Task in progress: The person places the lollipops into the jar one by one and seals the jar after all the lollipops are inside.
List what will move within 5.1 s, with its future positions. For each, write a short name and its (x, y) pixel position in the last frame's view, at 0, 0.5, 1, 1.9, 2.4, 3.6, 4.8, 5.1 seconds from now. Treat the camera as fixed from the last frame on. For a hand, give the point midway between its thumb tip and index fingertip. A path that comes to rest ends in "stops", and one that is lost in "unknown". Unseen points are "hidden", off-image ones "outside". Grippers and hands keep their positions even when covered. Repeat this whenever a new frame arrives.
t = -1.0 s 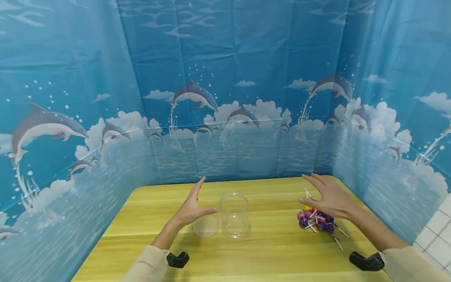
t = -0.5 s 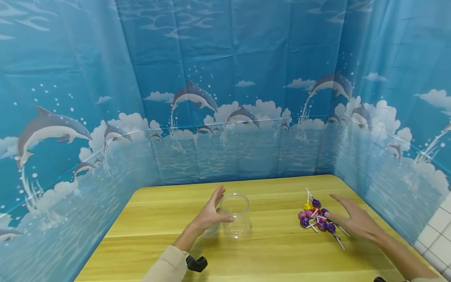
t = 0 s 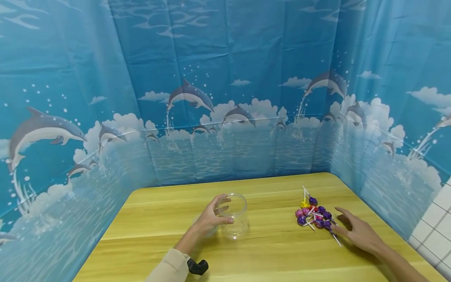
purple lollipop: (327, 215) (327, 216) (327, 200) (278, 178) (246, 183) (223, 226) (229, 225) (229, 225)
right hand: (339, 216) (342, 222) (343, 203) (293, 180) (262, 183) (231, 211) (252, 195) (262, 196)

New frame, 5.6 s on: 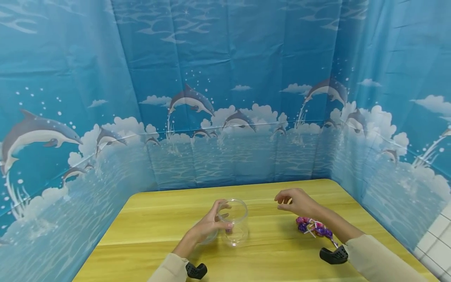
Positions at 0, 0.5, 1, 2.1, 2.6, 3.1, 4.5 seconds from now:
purple lollipop: (328, 233) (328, 233) (328, 233) (330, 225) (320, 208) (295, 197) (227, 204)
right hand: (282, 204) (303, 210) (324, 222) (344, 230) (337, 213) (309, 200) (241, 203)

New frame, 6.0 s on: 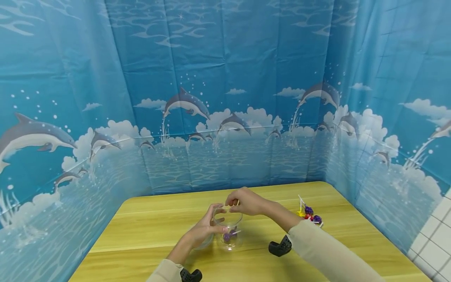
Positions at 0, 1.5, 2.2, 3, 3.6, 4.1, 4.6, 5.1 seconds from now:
purple lollipop: (315, 233) (315, 233) (315, 233) (315, 233) (313, 227) (301, 209) (284, 202) (260, 197)
right hand: (235, 209) (289, 199) (316, 210) (326, 230) (328, 225) (316, 209) (300, 202) (277, 196)

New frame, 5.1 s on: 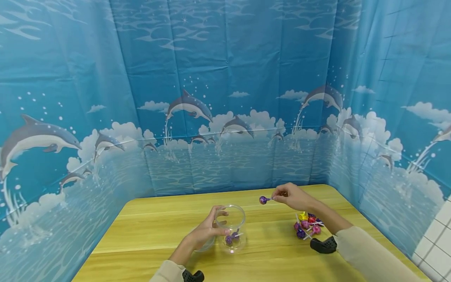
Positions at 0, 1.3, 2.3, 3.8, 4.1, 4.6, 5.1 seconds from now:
purple lollipop: (263, 200) (221, 221) (232, 234) stops
right hand: (279, 199) (230, 215) (236, 210) (289, 207) (300, 212) (318, 216) (324, 222)

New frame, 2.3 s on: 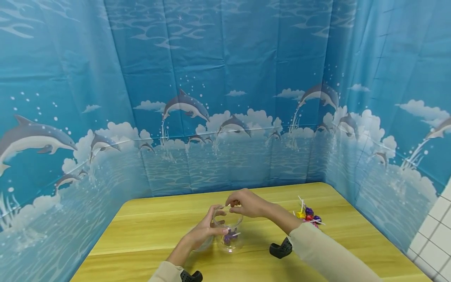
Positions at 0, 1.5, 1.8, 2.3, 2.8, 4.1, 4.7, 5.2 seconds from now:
pink lollipop: (302, 223) (302, 223) (302, 223) (302, 223) (302, 223) (291, 211) (267, 204) (248, 204)
right hand: (234, 210) (287, 205) (298, 210) (315, 214) (322, 220) (307, 204) (285, 196) (265, 196)

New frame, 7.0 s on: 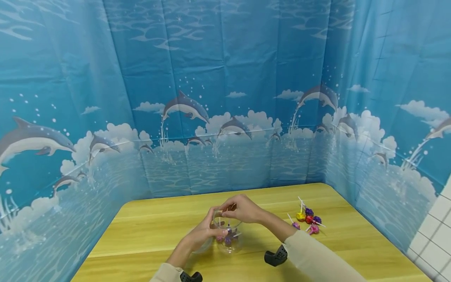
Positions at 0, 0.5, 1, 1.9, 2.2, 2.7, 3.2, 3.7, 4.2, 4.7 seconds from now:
red lollipop: (309, 219) (309, 219) (309, 219) (309, 219) (309, 219) (309, 219) (310, 220) (301, 206) (282, 200) (263, 200)
right hand: (227, 213) (241, 207) (263, 203) (305, 205) (316, 212) (324, 222) (327, 221) (318, 208) (299, 200) (279, 198)

